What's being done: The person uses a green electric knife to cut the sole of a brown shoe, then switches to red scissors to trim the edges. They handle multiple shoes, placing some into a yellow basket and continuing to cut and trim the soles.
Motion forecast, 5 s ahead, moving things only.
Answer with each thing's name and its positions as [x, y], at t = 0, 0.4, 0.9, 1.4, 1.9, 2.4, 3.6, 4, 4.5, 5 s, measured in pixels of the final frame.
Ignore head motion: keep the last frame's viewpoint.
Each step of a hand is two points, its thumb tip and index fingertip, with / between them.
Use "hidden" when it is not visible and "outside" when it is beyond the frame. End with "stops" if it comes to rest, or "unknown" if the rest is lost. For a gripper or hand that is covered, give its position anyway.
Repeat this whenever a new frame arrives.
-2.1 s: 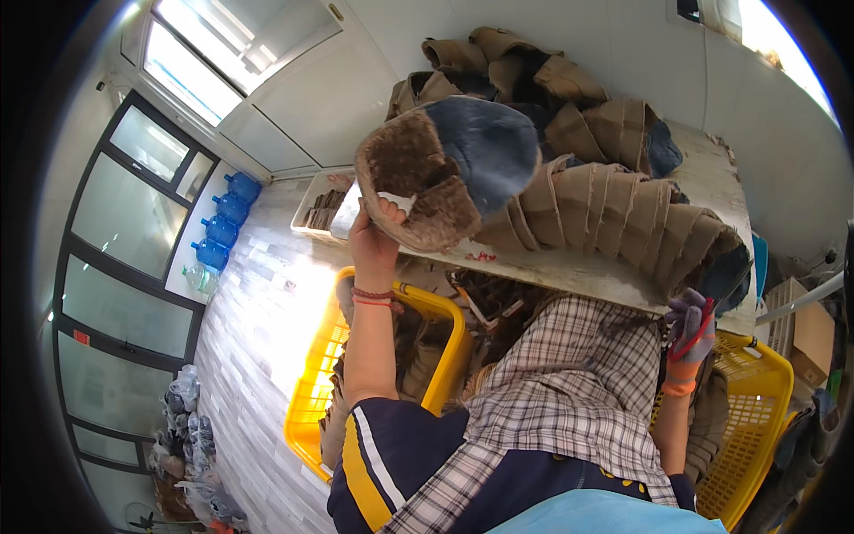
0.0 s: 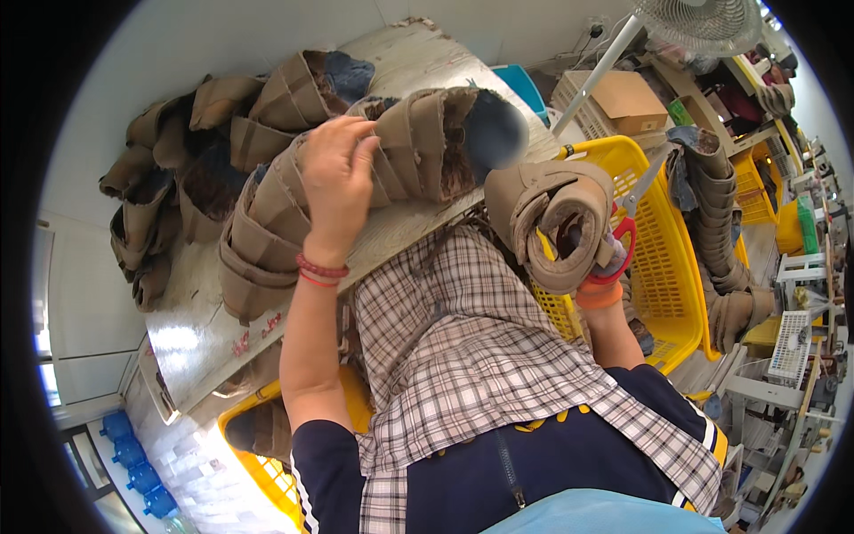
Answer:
red-handled scissors: [627, 220] [624, 181] [597, 169] [591, 176] [513, 140] [466, 128] [549, 152] [621, 176] [666, 184] [502, 92]
long stack of nested brown shoe uppers: [350, 174] [350, 174] [350, 174] [350, 174] [341, 181] [301, 222] [309, 206] [309, 206] [312, 181] [298, 197]
brown fur-lined shoe upper: [550, 220] [544, 193] [532, 243] [538, 246] [495, 154] [441, 125] [457, 126] [461, 130] [464, 134] hidden
brown fur-lined shoe upper: [209, 194] [209, 194] [209, 194] [209, 194] [209, 194] [209, 194] [133, 167] [552, 122] [602, 167] [499, 117]
left hand: [376, 146]/[374, 131] [396, 118]/[387, 102] [541, 278]/[516, 210] [509, 256]/[514, 228] [360, 116]/[341, 125] [310, 138]/[295, 148] [101, 266]/[85, 249] [535, 192]/[553, 100] [445, 100]/[414, 68] [450, 93]/[430, 76]
right hand: [614, 244]/[587, 204] [587, 203]/[581, 159] [571, 226]/[542, 201] [594, 229]/[559, 211] [473, 155]/[480, 129] [459, 131]/[453, 119] [517, 157]/[506, 140] [571, 192]/[559, 128] [640, 178]/[632, 143] [470, 119]/[459, 99]

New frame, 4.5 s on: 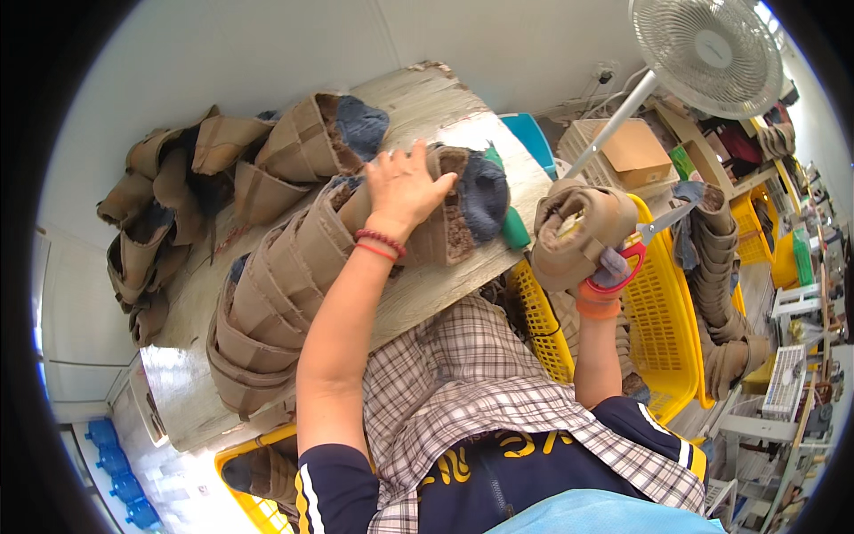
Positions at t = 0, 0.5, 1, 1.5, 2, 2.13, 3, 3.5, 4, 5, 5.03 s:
red-handled scissors: [638, 246] [492, 170] [504, 218] [527, 219] [558, 312] [547, 325] [598, 303] [610, 301] [598, 259] [522, 223] [526, 225]
long stack of nested brown shoe uppers: [327, 247] [312, 261] [328, 253] stops
brown fur-lined shoe upper: [582, 234] [490, 191] [498, 199] [498, 199] [498, 199] [498, 199] [498, 199] [498, 199] hidden hidden hidden
brown fur-lined shoe upper: [227, 142] [227, 142] [235, 137] [187, 137] [425, 285] [486, 308] [554, 315] [564, 314] [558, 247] [510, 193] [510, 193]
left hand: [443, 178]/[416, 147] [446, 172]/[430, 156] [205, 159]/[207, 166] [147, 226]/[140, 200] [330, 343]/[318, 317] [415, 347]/[420, 332] [541, 350]/[520, 320] [532, 354]/[523, 321] [407, 195]/[398, 179] [248, 181]/[235, 204] [246, 182]/[235, 201]
right hand: [613, 243]/[606, 210] [464, 195]/[456, 176] [494, 216]/[481, 225] [499, 228]/[500, 203] [507, 350]/[509, 299] [512, 346]/[506, 303] [567, 322]/[545, 293] [592, 321]/[557, 300] [559, 256]/[574, 234] [513, 227]/[501, 218] [514, 227]/[502, 218]

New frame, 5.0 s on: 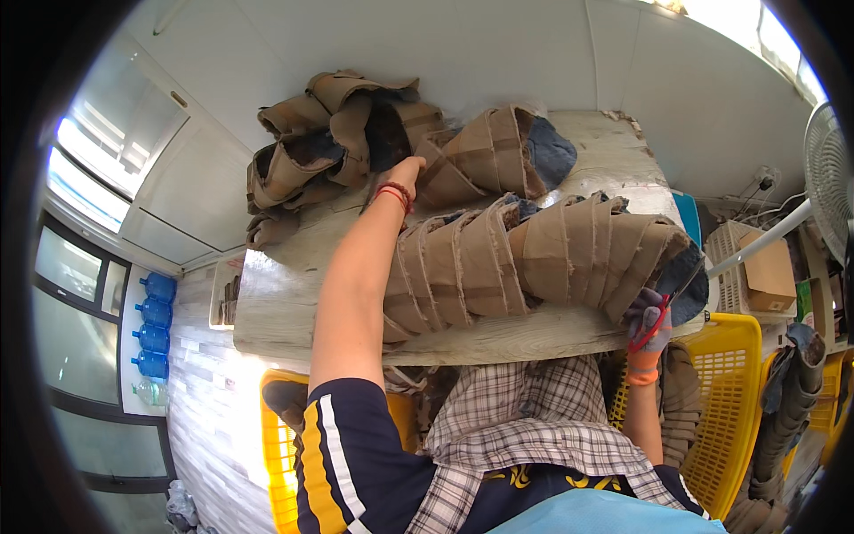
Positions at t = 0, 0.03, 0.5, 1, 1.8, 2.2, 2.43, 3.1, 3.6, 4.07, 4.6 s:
red-handled scissors: [663, 307] [665, 310] [671, 342] [684, 427] [696, 328] [663, 263] [666, 290] [653, 292] [673, 312] [662, 410] [700, 331]
brown fur-lined shoe upper: [443, 174] [452, 172] [323, 139] [528, 354] [712, 353] [675, 284] [677, 300] [680, 290] [680, 290] hidden hidden
brown fur-lined shoe upper: [520, 151] [520, 151] [520, 151] [520, 151] [520, 151] [520, 151] [524, 162] [386, 126] [362, 228] [589, 395] [713, 357]
left hand: [432, 155]/[410, 169] [430, 155]/[411, 166] [251, 174]/[255, 164] [401, 305]/[419, 297] [564, 204]/[557, 192] [561, 214]/[551, 207] [478, 145]/[462, 152] [358, 118]/[347, 119] [254, 278]/[265, 256] [467, 337]/[480, 336] [611, 221]/[604, 204]
right hand: [655, 307]/[648, 293] [656, 308]/[649, 294] [657, 332]/[656, 317] [636, 441]/[642, 408] [679, 313]/[696, 307] [639, 259]/[635, 250] [660, 286]/[648, 283] [640, 287]/[644, 286] [661, 302]/[660, 297] [637, 418]/[641, 393] [678, 319]/[694, 311]

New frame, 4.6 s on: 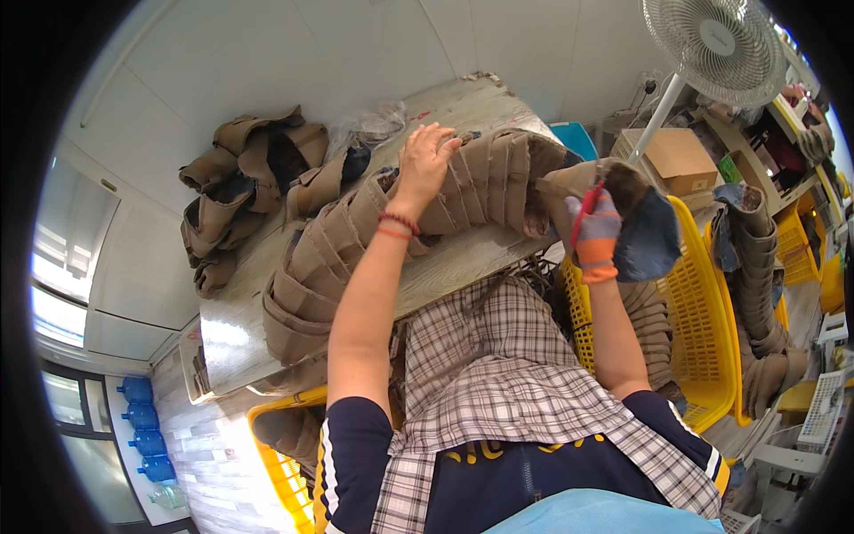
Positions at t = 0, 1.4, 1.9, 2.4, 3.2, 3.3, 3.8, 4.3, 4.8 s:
red-handled scissors: [590, 203] [456, 128] [449, 132] stops
long stack of nested brown shoe uppers: [414, 200] [414, 200] [414, 200] [402, 217] [379, 245] [368, 248] [355, 246] [357, 244] [354, 237]
brown fur-lined shoe upper: [611, 216] [570, 198] [570, 198] [570, 161] [542, 163] [507, 165] [480, 153] [476, 176] [474, 166]
flattened brown shoe upper: [327, 183] [327, 183] [305, 193] [293, 213] stops
left hand: [462, 145]/[456, 137] [328, 189]/[305, 175] [286, 200]/[274, 200] [382, 184]/[388, 184] [254, 375]/[261, 377] [260, 375]/[268, 365] [245, 352]/[256, 330] [253, 342]/[258, 316] [247, 341]/[257, 311]
right hand: [563, 201]/[577, 190] [478, 130]/[469, 121] [556, 128]/[561, 145] [498, 166]/[501, 155] [512, 172]/[500, 160] [513, 171]/[497, 159] [470, 181]/[458, 163] [479, 202]/[459, 180] [456, 195]/[449, 176]

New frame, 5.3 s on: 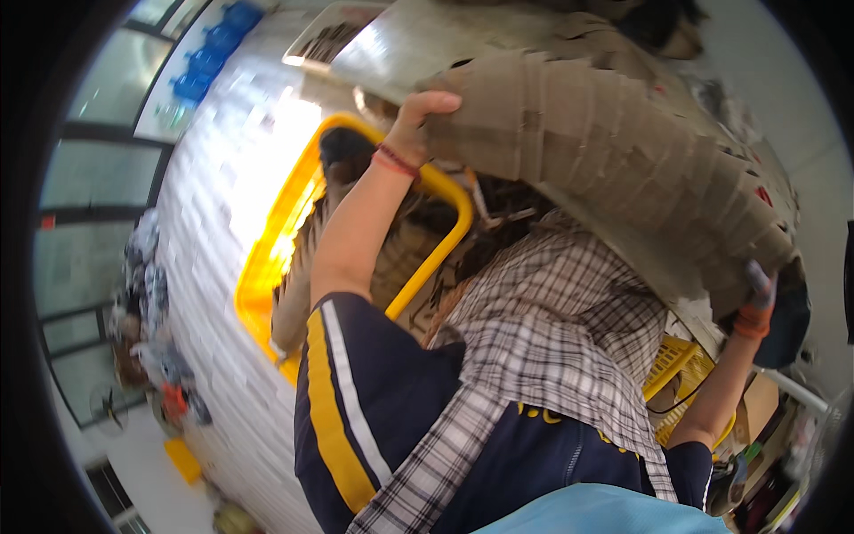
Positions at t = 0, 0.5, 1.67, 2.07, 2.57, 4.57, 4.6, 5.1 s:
long stack of nested brown shoe uppers: [627, 154] [426, 237] [392, 271] [410, 272] [427, 251] hidden hidden hidden
brown fur-lined shoe upper: [771, 304] [624, 194] [466, 203] [454, 205] [448, 207] hidden hidden hidden
long stack of nested brown shoe uppers: hidden hidden hidden hidden hidden [707, 434] [707, 434] [630, 415]
left hand: [447, 97]/[479, 79] [280, 330]/[291, 285] [315, 345]/[309, 343] [421, 227]/[416, 227] [426, 226]/[417, 229] [614, 53]/[590, 32] [608, 63]/[586, 43] [680, 299]/[690, 302]
right hand: [754, 272]/[758, 245] [583, 193]/[570, 166] [407, 247]/[420, 244] [418, 259]/[421, 258] [484, 266]/[482, 253] [724, 288]/[733, 284] [719, 291]/[730, 286] [602, 458]/[591, 457]

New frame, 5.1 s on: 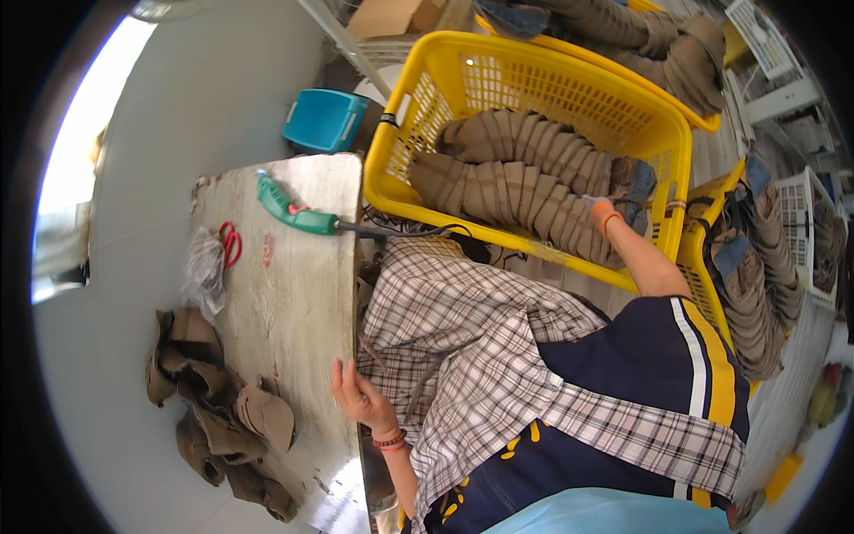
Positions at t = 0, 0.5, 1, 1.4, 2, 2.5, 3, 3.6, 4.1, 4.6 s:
long stack of nested brown shoe uppers: [520, 198] [526, 202] [524, 187] [522, 186] [512, 180] [507, 186] [515, 189] [519, 189] [516, 183] [519, 181]
left hand: [356, 375]/[350, 362] [378, 214]/[388, 198] [432, 153]/[430, 151] [431, 155]/[416, 146] [459, 157]/[452, 152] [480, 170]/[475, 167] [506, 188]/[491, 174] [497, 193]/[487, 169] [480, 177]/[477, 166] [483, 173]/[478, 156]
right hand: [584, 195]/[588, 204] [589, 223]/[599, 233] [581, 235]/[593, 245] [589, 231]/[601, 242] [533, 194]/[550, 205] [531, 195]/[549, 207] [537, 197]/[560, 216] [531, 197]/[554, 211] [520, 184]/[551, 205] [526, 183]/[555, 204]

